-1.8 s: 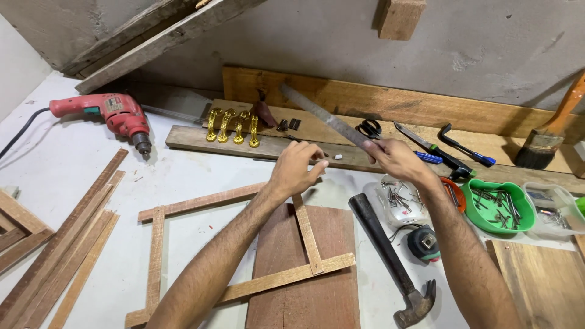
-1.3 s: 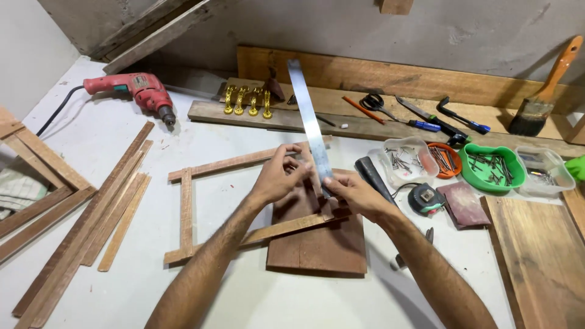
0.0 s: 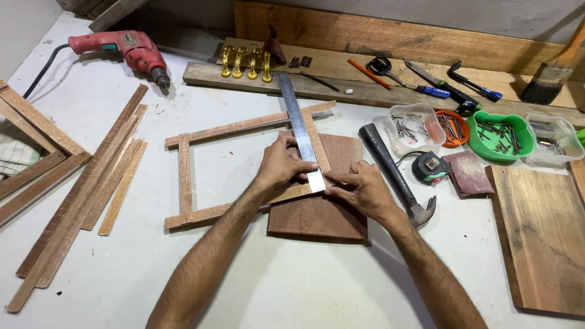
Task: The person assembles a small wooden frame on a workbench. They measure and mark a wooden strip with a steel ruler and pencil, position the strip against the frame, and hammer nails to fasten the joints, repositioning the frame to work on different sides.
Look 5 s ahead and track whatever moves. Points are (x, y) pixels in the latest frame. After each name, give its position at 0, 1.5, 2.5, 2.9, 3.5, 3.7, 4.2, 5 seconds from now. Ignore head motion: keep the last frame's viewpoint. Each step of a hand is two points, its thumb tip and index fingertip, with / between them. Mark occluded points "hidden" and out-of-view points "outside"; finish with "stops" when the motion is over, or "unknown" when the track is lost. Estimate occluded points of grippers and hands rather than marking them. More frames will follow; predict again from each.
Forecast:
steel ruler: (301, 131) (304, 133) (304, 135) (304, 136) (303, 137) (303, 136) (307, 147) (312, 168)
small wooden frame: (251, 167) (253, 169) (253, 170) (253, 171) (254, 171) (254, 171) (254, 180) (254, 197)
left hand: (314, 164)/(298, 145) (297, 110)/(284, 98) (303, 116)/(305, 111) (302, 115)/(305, 112) (305, 118)/(305, 116) (306, 118)/(305, 116) (309, 125)/(309, 123) (316, 146)/(316, 143)
right hand: (328, 195)/(328, 174) (329, 196)/(326, 181) (328, 199)/(325, 185) (328, 199)/(325, 184) (328, 198)/(325, 185) (328, 198)/(325, 184) (339, 173)/(341, 160) (350, 150)/(345, 141)

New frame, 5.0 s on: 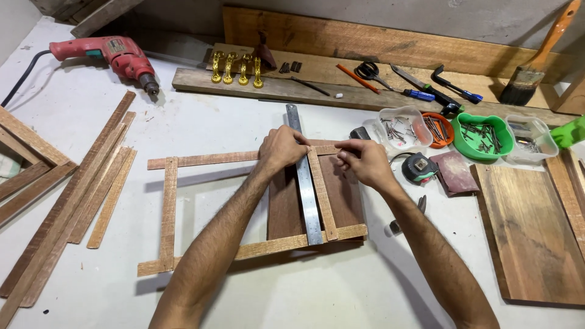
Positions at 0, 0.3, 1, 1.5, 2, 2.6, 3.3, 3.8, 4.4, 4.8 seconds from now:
claw hammer with black handle: (379, 178) (379, 178) (379, 178) (379, 178) (379, 178) (379, 178) (379, 178) (378, 174) (338, 141) (333, 163)
right hand: (339, 154)/(335, 145) (325, 144)/(322, 138) (318, 143)/(316, 142) (310, 153)/(312, 152) (311, 154)/(311, 149) (310, 155)/(308, 145) (324, 159)/(322, 151) (369, 172)/(387, 167) (337, 151)/(343, 135) (340, 166)/(329, 151)

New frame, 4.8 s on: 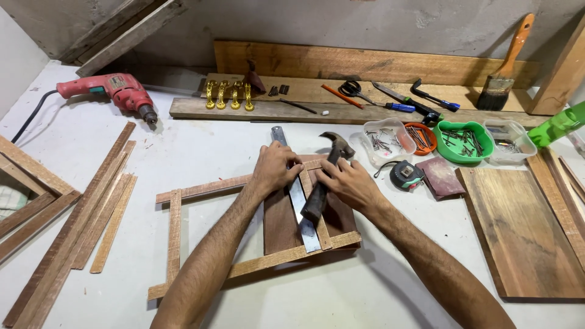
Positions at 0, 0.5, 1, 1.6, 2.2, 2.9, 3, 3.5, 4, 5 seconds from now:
steel ruler: (295, 187) (295, 188) (295, 188) (297, 188) (297, 187) (277, 173) (269, 166) (244, 139) (252, 130) (257, 133)
small wooden frame: (245, 222) (244, 222) (246, 225) (248, 225) (249, 228) (248, 227) (248, 227) (248, 227) (248, 227) (250, 210)
claw hammer with black handle: (326, 176) (333, 185) (337, 191) (338, 194) (337, 193) (322, 191) (318, 190) (305, 154) (303, 124) (340, 150)
left hand: (303, 168)/(299, 166) (303, 170)/(299, 167) (302, 170)/(300, 165) (303, 171)/(300, 167) (299, 164)/(280, 151) (257, 142)/(259, 144) (246, 137)/(248, 140) (214, 127)/(214, 128) (231, 132)/(227, 139) (294, 164)/(288, 158)
right hand: (334, 179)/(322, 165) (327, 176)/(340, 163) (326, 180)/(327, 162) (326, 186)/(327, 177) (325, 181)/(326, 167) (300, 180)/(320, 177) (297, 178)/(314, 175) (288, 154)/(294, 146) (297, 136)/(302, 124) (326, 160)/(332, 153)

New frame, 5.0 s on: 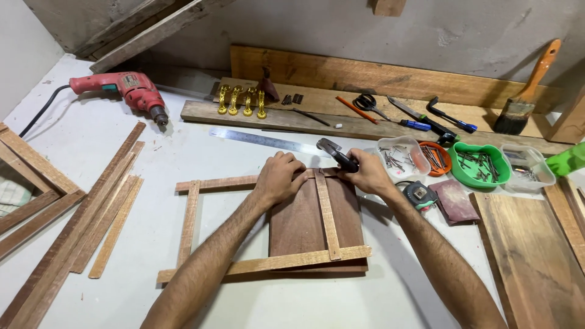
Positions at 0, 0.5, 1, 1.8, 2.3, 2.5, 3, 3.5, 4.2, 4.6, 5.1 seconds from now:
small wooden frame: (260, 221) (264, 212) (263, 209) (262, 211) (262, 211) (263, 211) (263, 213) (263, 212) (261, 213) (262, 212) (244, 224)
claw hammer with black handle: (356, 168) (362, 166) (368, 183) (374, 179) (369, 177) (370, 184) (368, 185) (367, 191) (360, 197) (361, 195) (382, 215)
left hand: (307, 178)/(301, 170) (330, 182)/(315, 169) (330, 182)/(315, 168) (330, 184)/(315, 175) (331, 186)/(315, 177) (331, 185)/(316, 177) (329, 186)/(316, 178) (330, 185)/(317, 175) (329, 184)/(311, 163) (330, 182)/(316, 155) (277, 143)/(268, 147)
right hand: (340, 175)/(346, 168) (342, 168)/(350, 160) (346, 166)/(351, 163) (348, 161)/(348, 162) (347, 154)/(346, 152) (344, 167)/(345, 167) (346, 163)/(349, 165) (345, 172)/(347, 172) (342, 176)/(346, 173) (341, 178)/(342, 170) (364, 190)/(365, 187)

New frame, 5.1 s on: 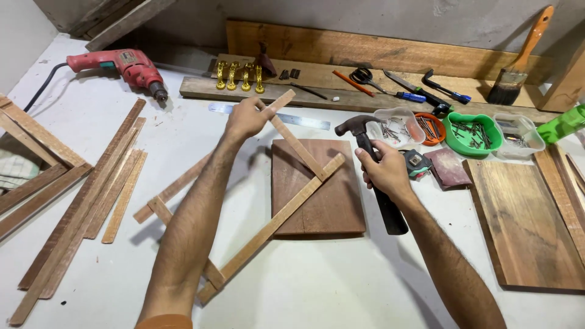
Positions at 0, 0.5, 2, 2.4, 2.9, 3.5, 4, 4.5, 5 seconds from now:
small wooden frame: (245, 192) (255, 212) (250, 212) (249, 214) (243, 200) (241, 205) (233, 209) (267, 205) (267, 205)
claw hammer with black handle: (376, 174) (333, 199) (326, 189) (325, 187) (324, 190) (325, 173) (388, 194) (450, 234) (465, 236)
left hand: (273, 112)/(265, 117) (219, 134)/(226, 141) (212, 141)/(221, 147) (211, 145)/(221, 149) (186, 136)/(195, 140) (202, 157)/(187, 140) (289, 193)/(299, 180) (354, 198)/(359, 190) (389, 205)/(394, 198)
right hand: (358, 150)/(359, 149) (313, 180)/(316, 175) (307, 175)/(313, 171) (306, 174)/(313, 170) (300, 178)/(309, 175) (301, 161)/(304, 159) (363, 184)/(372, 172) (426, 212)/(437, 204) (444, 215)/(459, 208)

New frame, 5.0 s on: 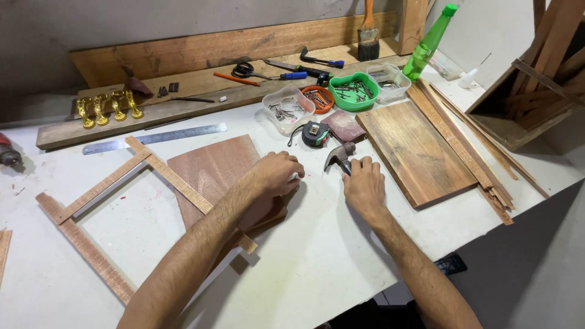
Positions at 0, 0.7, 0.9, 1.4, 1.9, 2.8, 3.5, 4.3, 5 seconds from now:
small wooden frame: (146, 233) (145, 240) (134, 244) (145, 238) (202, 194) (211, 191) stops
left hand: (295, 185)/(298, 177) (199, 194)/(204, 180) (182, 196)/(192, 185) (169, 181)/(173, 172) (194, 162)/(189, 153) (199, 157)/(199, 151) (185, 154)/(184, 148) (165, 138)/(167, 128) (158, 139)/(162, 128)
right hand: (343, 176)/(352, 166) (214, 212)/(224, 197) (207, 219)/(224, 206) (211, 181)/(219, 181) (221, 146)/(219, 138) (256, 149)/(257, 142) (225, 133)/(227, 129) (211, 132)/(199, 127) (203, 128)/(193, 121)

